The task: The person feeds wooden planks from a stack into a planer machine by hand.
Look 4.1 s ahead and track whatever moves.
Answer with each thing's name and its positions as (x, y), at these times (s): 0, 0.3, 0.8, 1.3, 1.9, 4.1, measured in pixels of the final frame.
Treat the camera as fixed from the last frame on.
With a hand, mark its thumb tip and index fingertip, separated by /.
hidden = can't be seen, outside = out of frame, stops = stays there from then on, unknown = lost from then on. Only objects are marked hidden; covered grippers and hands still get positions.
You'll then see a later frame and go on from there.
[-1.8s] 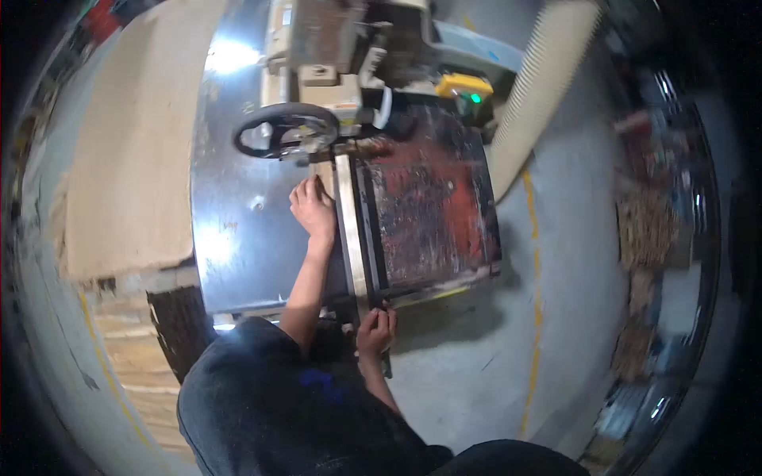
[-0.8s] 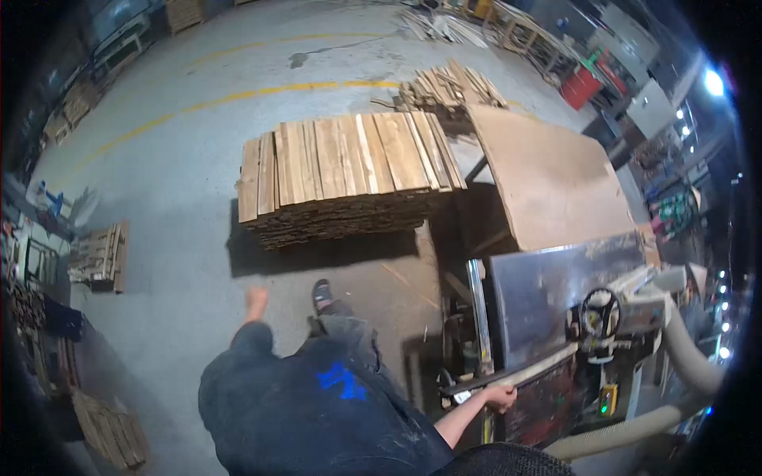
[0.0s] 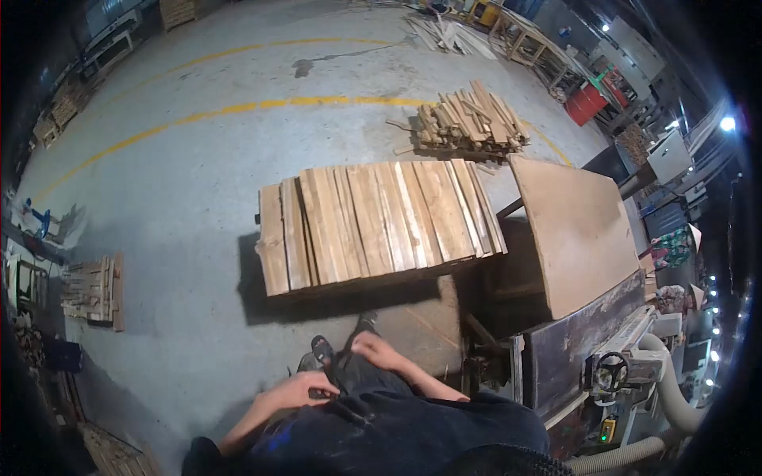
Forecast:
bundle of light wooden planks: (324, 226) (324, 226) (326, 223) (326, 238) (328, 231) (571, 278)
left hand: (329, 399)/(335, 393) (339, 344)/(343, 338) (337, 262)/(305, 255) (340, 272)/(307, 264) (326, 265)/(320, 265) (229, 336)/(228, 338)
right hand: (355, 349)/(357, 350) (354, 299)/(353, 301) (357, 264)/(349, 279) (356, 277)/(359, 285) (331, 273)/(337, 272) (558, 284)/(563, 284)

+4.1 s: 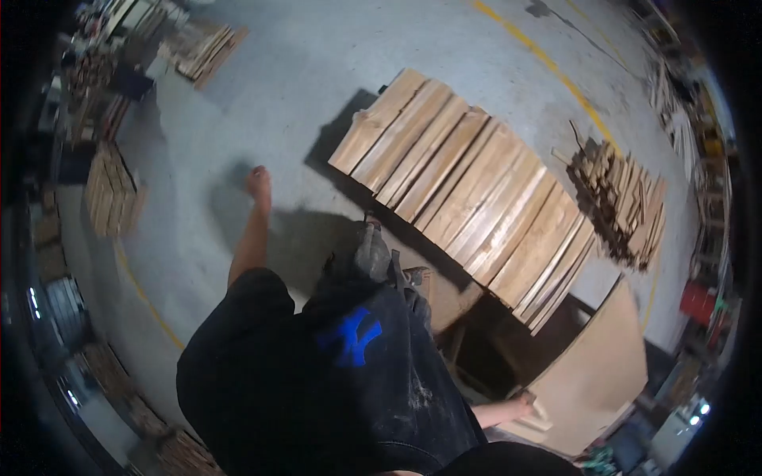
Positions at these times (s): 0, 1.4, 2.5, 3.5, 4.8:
bundle of bark-edged planks: (411, 149) (385, 151) (465, 182) (442, 222) (561, 371)
left hand: (263, 168)/(261, 169) (363, 197)/(358, 189) (445, 219)/(435, 184) (419, 248)/(419, 246) (550, 378)/(550, 361)
right hand: (525, 404)/(527, 408) (452, 239)/(438, 238) (448, 241)/(433, 245) (442, 260)/(439, 257) (532, 400)/(536, 393)

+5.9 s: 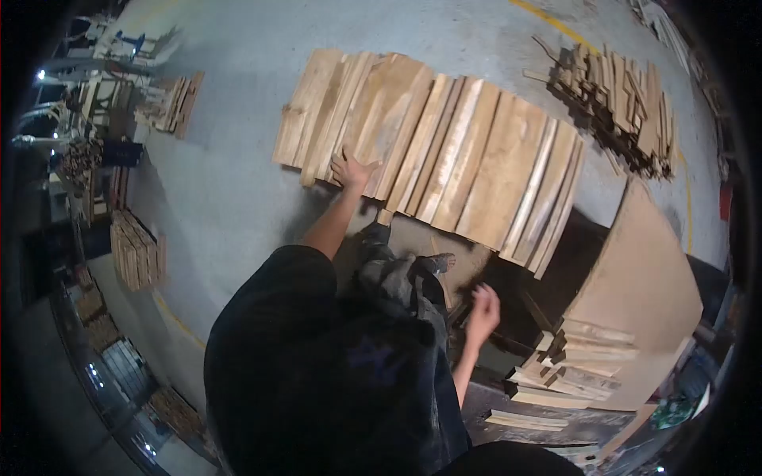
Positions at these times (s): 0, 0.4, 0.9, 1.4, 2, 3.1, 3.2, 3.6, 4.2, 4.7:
bundle of narrow wooden planks: (381, 129) (374, 121) (369, 145) (383, 148) (372, 138) (371, 148) (370, 140) (369, 144) (359, 135) (416, 169)
left hand: (378, 164)/(345, 144) (374, 165)/(339, 148) (354, 191)/(335, 184) (363, 185)/(351, 189) (364, 178)/(372, 189) (356, 176)/(375, 191) (365, 187)/(371, 194) (353, 177)/(372, 190) (356, 180)/(369, 189) (374, 197)/(377, 186)
right hand: (485, 292)/(485, 287) (380, 190)/(404, 201) (378, 196)/(387, 209) (372, 206)/(381, 217) (376, 189)/(385, 206) (394, 188)/(382, 196) (387, 181)/(381, 193) (394, 181)/(388, 197) (354, 165)/(370, 176) (373, 180)/(389, 172)

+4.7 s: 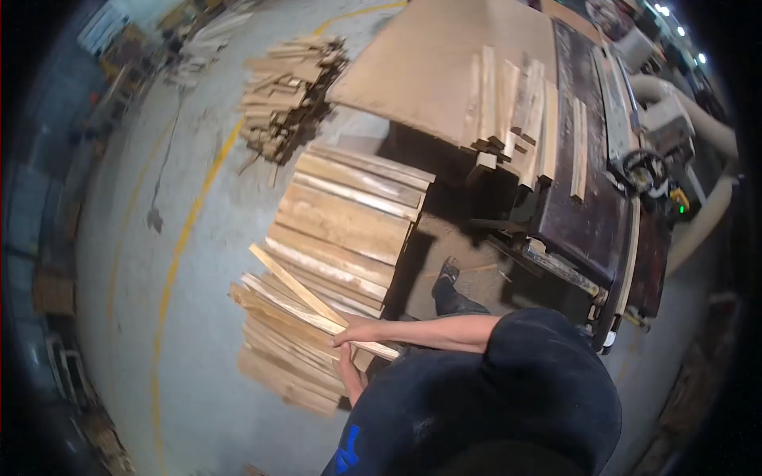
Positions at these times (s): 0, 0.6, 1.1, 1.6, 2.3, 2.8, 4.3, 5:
bundle of narrow wooden planks: (310, 312) (470, 94) (483, 93) stops
pale plank with dark streak: (579, 148) (579, 148) (579, 148) (579, 148) (579, 148) (579, 148) (600, 144) (632, 63)
brown grained plank: hidden hidden (577, 176) (590, 204) (615, 257) (620, 251) (627, 200) hidden
pale wooden plank: (531, 137) (531, 137) (531, 137) (531, 137) (531, 137) (531, 137) (542, 124) (548, 144)
left hand: (346, 341)/(343, 336) (485, 146)/(456, 124) (463, 124)/(441, 108) (465, 120)/(438, 103) (537, 304)/(535, 296) (613, 264)/(609, 244) (560, 157)/(557, 141) (578, 156)/(575, 155)
right hand: (331, 341)/(333, 325) (480, 133)/(483, 134) (572, 193)/(563, 181) (573, 246)/(594, 240) (607, 287)/(590, 287) (597, 305)/(591, 303) (612, 209)/(596, 216) (587, 205)/(577, 205)

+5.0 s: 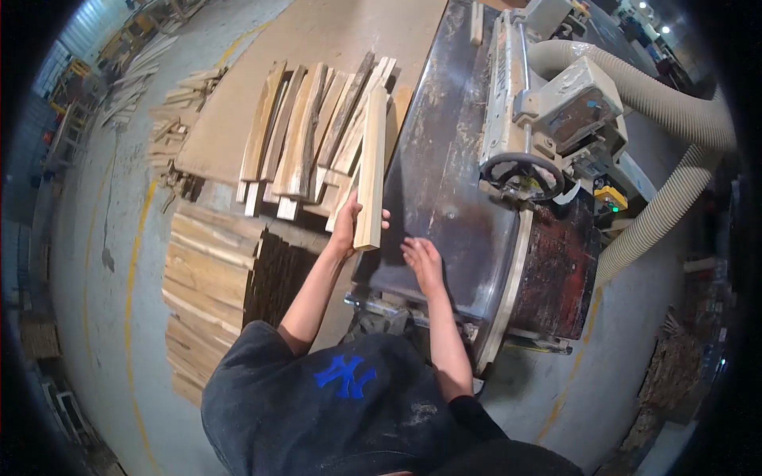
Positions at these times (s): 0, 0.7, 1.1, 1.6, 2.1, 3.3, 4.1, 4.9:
pale wooden plank: (371, 169) (476, 288) (492, 268) (500, 241) (505, 227) hidden hidden hidden
light wooden plank: (363, 109) (363, 109) (363, 109) (363, 109) (365, 110) (454, 102) hidden hidden
orange-brown wooden plank: (398, 119) (398, 119) (398, 119) (398, 119) (398, 119) (385, 149) (389, 209) (489, 279)
left hand: (365, 197)/(376, 190) (465, 342)/(462, 311) (491, 308)/(482, 283) (505, 248)/(496, 234) (357, 142)/(348, 126) (383, 207)/(375, 192) (391, 253)/(392, 248) (485, 317)/(475, 300)
right hand: (421, 240)/(413, 239) (454, 356)/(447, 354) (473, 329)/(458, 337) (485, 271)/(475, 277) (499, 237)/(483, 247) (467, 162)/(464, 149) (426, 285)/(418, 276) (466, 345)/(453, 333)

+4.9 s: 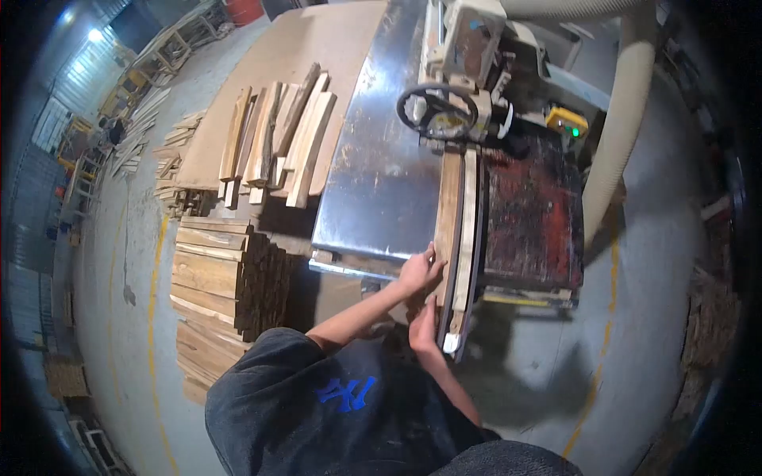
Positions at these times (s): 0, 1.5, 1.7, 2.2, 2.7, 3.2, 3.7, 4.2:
orange-brown wooden plank: (446, 226) (454, 166) hidden hidden hidden hidden hidden hidden
pale plank with dark edge: (310, 151) (316, 148) (334, 168) (402, 222) (331, 193) (423, 214) (434, 222) (436, 222)
left hand: (444, 260)/(432, 247) (310, 195)/(302, 190) (350, 221)/(340, 205) (384, 292)/(386, 261) (279, 176)/(271, 170) (424, 233)/(409, 211) (448, 275)/(424, 242) (431, 257)/(424, 233)
right hand: (435, 298)/(423, 290) (444, 176)/(432, 185) (407, 217)/(403, 221) (394, 303)/(401, 293) (403, 315)/(402, 310) (412, 299)/(408, 299) (424, 306)/(434, 292) (407, 317)/(423, 295)

